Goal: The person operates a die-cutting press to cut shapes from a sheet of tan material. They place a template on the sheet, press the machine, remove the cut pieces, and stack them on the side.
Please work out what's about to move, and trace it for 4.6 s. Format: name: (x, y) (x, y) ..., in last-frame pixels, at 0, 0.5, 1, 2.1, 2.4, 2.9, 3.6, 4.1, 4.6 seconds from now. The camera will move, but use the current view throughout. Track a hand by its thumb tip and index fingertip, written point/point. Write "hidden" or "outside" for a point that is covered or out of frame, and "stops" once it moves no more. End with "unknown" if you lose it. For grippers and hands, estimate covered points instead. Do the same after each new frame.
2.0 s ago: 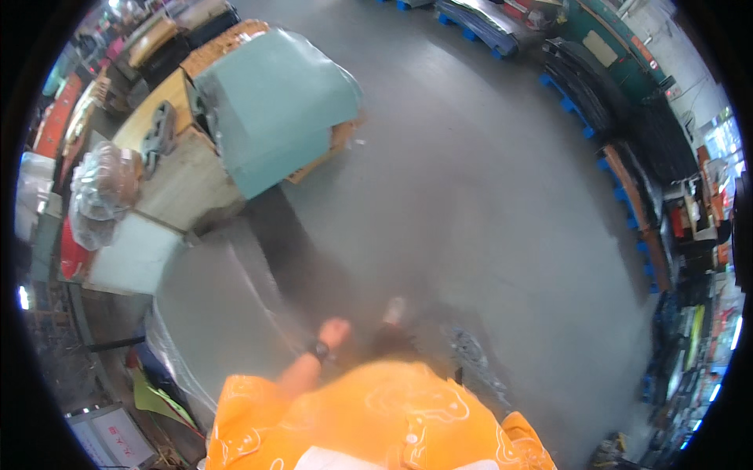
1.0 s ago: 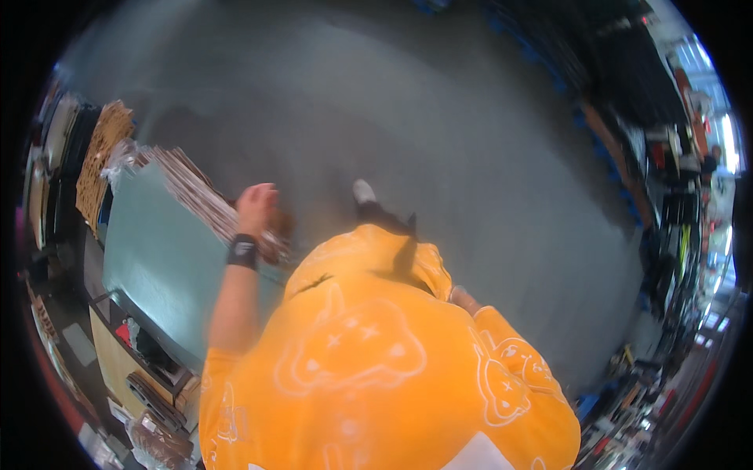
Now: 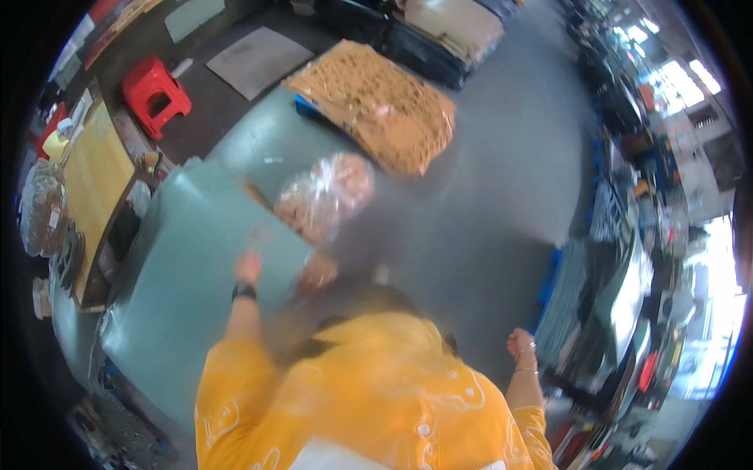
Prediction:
tan scrap sheet with cut-out holes: hidden hidden outside outside outside outside (355, 28) (376, 94) (376, 94)
left hand: (251, 248)/(255, 248) (292, 214)/(298, 217) (301, 98)/(309, 100) outside outside outside outside outside outside
right hand: (516, 329)/(513, 334) (462, 137)/(459, 140) (439, 40)/(437, 42) outside outside outside outside (298, 40)/(305, 53) outside

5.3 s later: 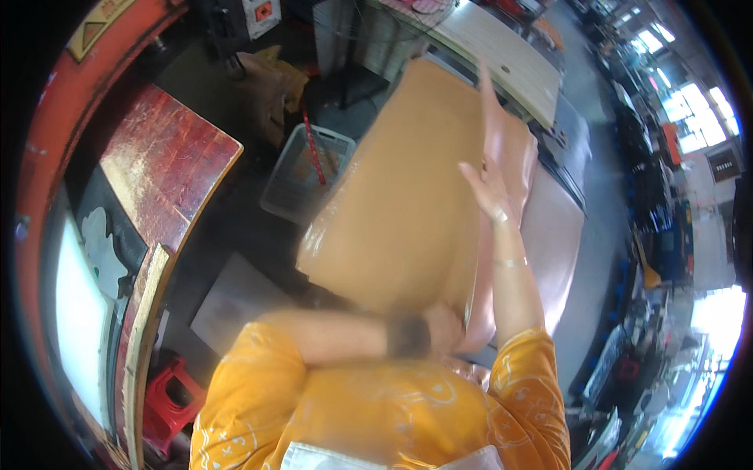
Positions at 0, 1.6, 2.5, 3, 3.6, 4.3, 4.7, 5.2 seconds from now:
smooth tan sheet: (500, 176) (130, 305) (83, 334) (74, 364) (72, 366) (78, 382) (71, 382) (71, 382)
gray cutting die: (102, 253) (102, 253) (102, 253) hidden hidden (71, 316) (81, 310) (91, 318)
right hand: (467, 172)/(482, 159) (201, 288)/(214, 281) (94, 231)/(97, 217) (122, 218)/(116, 191) (119, 269)/(104, 227) (78, 376)/(65, 355) (92, 381)/(73, 362) (92, 402)/(78, 386)

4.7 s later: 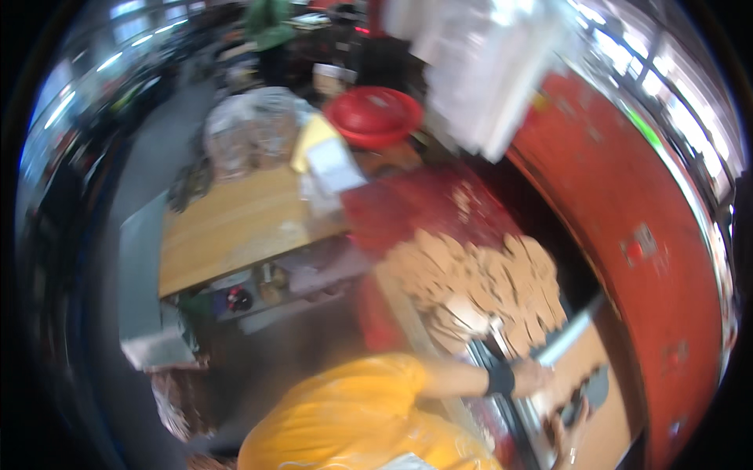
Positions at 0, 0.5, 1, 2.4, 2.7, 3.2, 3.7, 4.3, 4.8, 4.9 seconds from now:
gray cutting die: (586, 396) (570, 390) (559, 369) (510, 354) (510, 354) (510, 354) (510, 354) (481, 391) (508, 447) (507, 448)
red sliding press table with wooden edge: (471, 370) (471, 370) (471, 370) (482, 431) (486, 427) (486, 434) (469, 448) outside stops
left hand: (535, 385)/(543, 380) (533, 384)/(540, 377) (520, 388)/(530, 375) (484, 442)/(492, 437) (484, 436)/(482, 431) (477, 434)/(469, 427) (456, 449)/(445, 443) (435, 427)/(459, 420) (431, 433)/(452, 430) (431, 432)/(452, 429)
right hand: (556, 416)/(588, 395) (551, 407)/(576, 391) (543, 381)/(567, 365) unknown

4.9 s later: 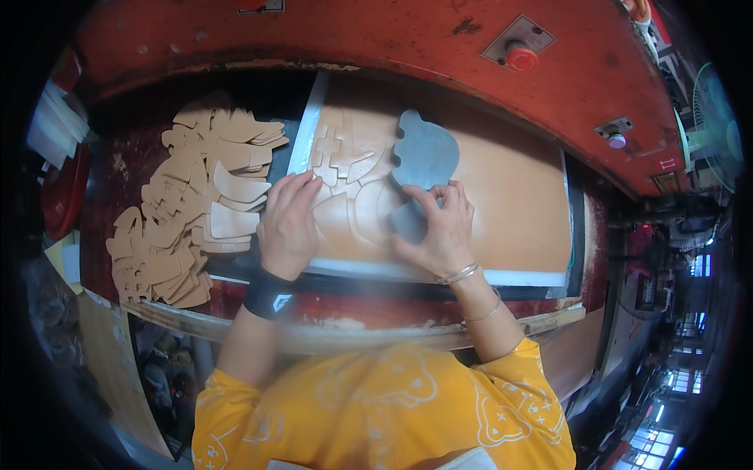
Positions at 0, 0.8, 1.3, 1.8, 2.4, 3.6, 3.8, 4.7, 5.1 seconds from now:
gray cutting die: (424, 168) (411, 215) hidden hidden (403, 185) (452, 220) (452, 220) (451, 208) (451, 202)
red sliding press table with wooden edge: (353, 305) (398, 305) (401, 311) (395, 321) (397, 322) (420, 318) (422, 316) (425, 320) (433, 313)
left hand: (303, 207)/(316, 183) (391, 315)/(394, 309) (389, 314)/(378, 313) (388, 322)/(371, 327) (363, 244)/(370, 213) (429, 338)/(436, 331) (423, 332)/(423, 327) (421, 331)/(410, 332) (431, 303)/(431, 290)
right hand: (402, 235)/(410, 190) (629, 182)/(651, 195) (449, 330)/(451, 314) (445, 349)/(449, 327) (393, 252)/(409, 194) (635, 205)/(658, 213) (622, 253)/(645, 253) (462, 357)/(466, 333) (456, 245)/(480, 195)

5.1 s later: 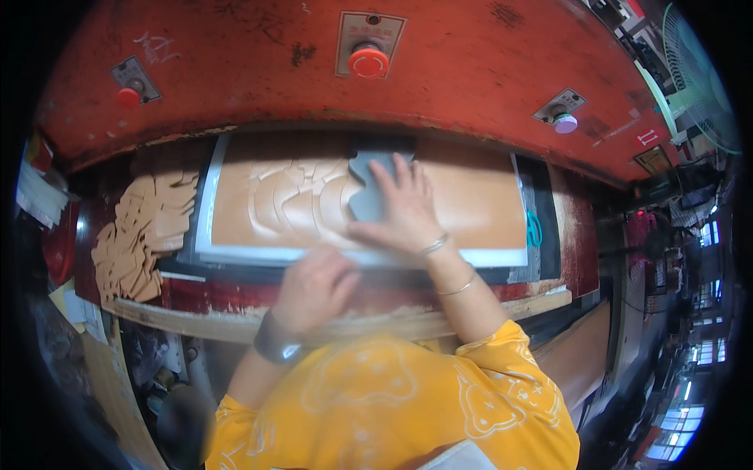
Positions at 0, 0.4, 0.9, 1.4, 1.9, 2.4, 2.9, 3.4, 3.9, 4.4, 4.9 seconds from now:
gray cutting die: (379, 182) (399, 155) (442, 167) (435, 197) (435, 197) (435, 197) (435, 197) (469, 169) (491, 174) (503, 207) (502, 210)
red sliding press table with wooden edge: (347, 291) (348, 286) (348, 286) (366, 284) (364, 289) (376, 292) (372, 294) (383, 280) (383, 280) (387, 288) (384, 281)
left hand: (347, 281)/(346, 268) (328, 217)/(330, 190) (328, 213)/(331, 187) (374, 297)/(377, 291) (368, 295)/(365, 292) (364, 299)/(353, 303) (372, 310)/(358, 314) (368, 243)/(376, 210) (364, 240)/(372, 211) (384, 311)/(389, 305) (370, 301)/(367, 299)
right hand: (368, 219)/(384, 164) (398, 206)/(406, 155) (426, 212)/(434, 175) (540, 152)/(572, 142) (503, 255)/(529, 236) (427, 322)/(430, 301) (445, 257)/(462, 221) (471, 228)/(482, 190) (481, 222)/(490, 195) (572, 174)/(606, 170) (507, 266)/(533, 248)

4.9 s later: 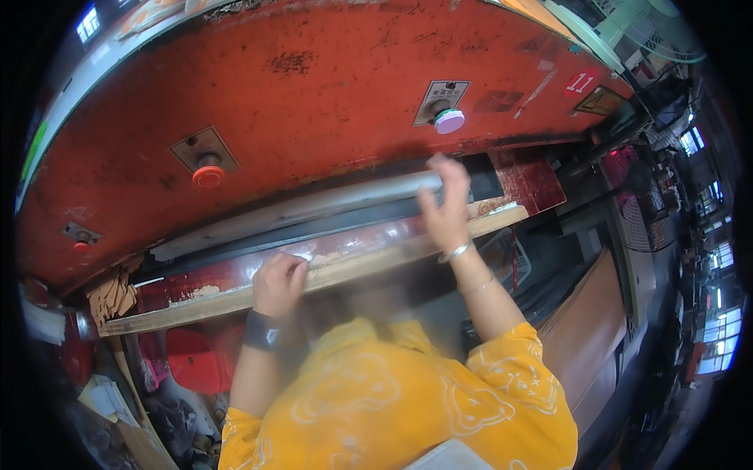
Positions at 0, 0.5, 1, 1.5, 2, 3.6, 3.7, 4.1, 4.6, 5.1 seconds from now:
smooth tan sheet: (295, 185) (295, 185) (295, 185) (295, 185) (299, 178) (324, 167) (325, 168) (327, 167) (321, 165) (316, 170)
gray cutting die: (393, 140) (394, 143) (395, 147) (431, 117) (481, 144) stops
red sliding press table with wooden edge: (318, 249) (333, 253) (322, 246) (363, 210) stops
bunch of tan cut pieces: hidden hidden hidden (382, 134) (382, 134) (339, 107) (340, 105) (284, 42) (377, 206) (310, 110)
left hand: (302, 265)/(300, 266) (301, 271)/(294, 276) (303, 282)/(296, 287) (184, 236)/(168, 217) (158, 214)/(154, 205) (318, 84)/(337, 78) (315, 78)/(334, 72) (273, 20)/(303, 17) (360, 226)/(388, 205) (275, 78)/(290, 75)
right hand: (419, 191)/(440, 164) (375, 269)/(380, 248) (395, 183)/(404, 154) (456, 141)/(453, 133) (441, 153)/(448, 148) (412, 131)/(416, 125) (416, 137)/(418, 131) (425, 152)/(433, 142) (401, 237)/(382, 228) (396, 231)/(384, 223)

